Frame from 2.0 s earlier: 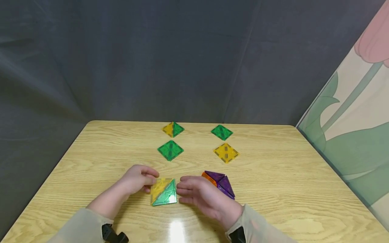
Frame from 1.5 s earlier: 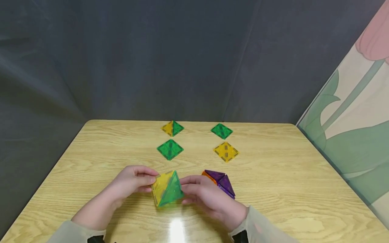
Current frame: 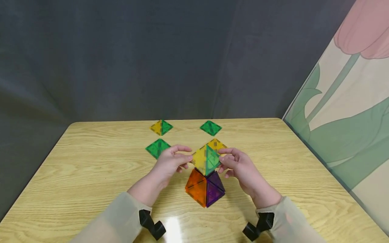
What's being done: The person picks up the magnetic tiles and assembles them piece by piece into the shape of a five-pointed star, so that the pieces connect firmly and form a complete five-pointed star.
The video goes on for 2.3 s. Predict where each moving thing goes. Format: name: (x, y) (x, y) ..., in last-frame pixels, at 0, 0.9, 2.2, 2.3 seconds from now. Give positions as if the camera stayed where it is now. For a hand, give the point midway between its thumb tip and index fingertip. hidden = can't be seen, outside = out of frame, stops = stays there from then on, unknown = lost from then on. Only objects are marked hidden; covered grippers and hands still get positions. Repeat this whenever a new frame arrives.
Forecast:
yellow and green magnetic tile pair: (206, 160) (205, 163) (206, 169) (206, 169)
left hand: (197, 154) (201, 161) (201, 140) (204, 139)
right hand: (223, 156) (218, 163) (241, 145) (239, 144)

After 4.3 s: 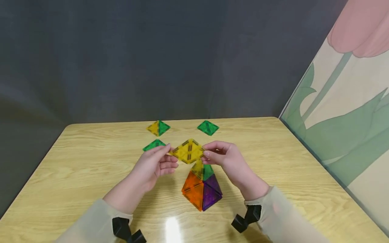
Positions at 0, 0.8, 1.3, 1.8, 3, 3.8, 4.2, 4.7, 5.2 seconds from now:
orange and purple magnetic tile pyramid: (202, 190) (202, 190) (202, 190) (202, 190) (204, 192) (201, 192) (198, 187) (194, 185) (194, 185)
yellow magnetic tile pair: (189, 151) (184, 176) (186, 177) (186, 179) (189, 178) (186, 177) (184, 169) (184, 164) (184, 164)
left hand: (179, 149) (178, 186) (182, 188) (186, 187) (182, 173) (178, 182) (176, 177) (145, 151) (144, 141)
right hand: (207, 152) (198, 163) (194, 163) (191, 166) (224, 171) (225, 173) (223, 173) (202, 150) (176, 144)

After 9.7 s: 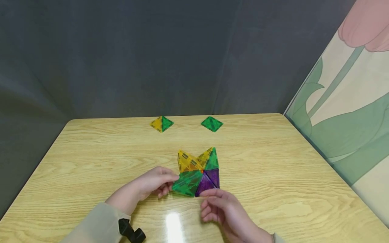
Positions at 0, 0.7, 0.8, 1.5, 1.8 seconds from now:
yellow and green magnetic tile pair: (209, 159) (204, 165) (203, 165) stops
orange and purple magnetic tile pyramid: (208, 181) (191, 182) (188, 182) (185, 180) (185, 180)
yellow magnetic tile pair: (188, 162) (183, 157) (182, 156) (179, 154) (179, 154)
green magnetic tile pair: (188, 183) (172, 176) (168, 174) (165, 171) (165, 171)
left hand: (183, 182) (162, 169) (158, 166) (141, 130) (146, 115)

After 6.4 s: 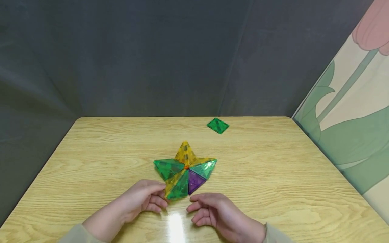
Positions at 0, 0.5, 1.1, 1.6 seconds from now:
orange and purple magnetic tile pyramid: (194, 180) (183, 175) (180, 173) (180, 173)
yellow magnetic tile pair: (185, 154) (188, 150) (192, 148) (192, 148)
green magnetic tile pair: (168, 167) (167, 155) (169, 150) hidden
yellow and green magnetic tile pair: (177, 185) (167, 174) (169, 170) (169, 170)
left hand: (171, 190) (157, 171) (155, 137) (216, 109)
right hand: (198, 200) (209, 190) (249, 132) (241, 118)

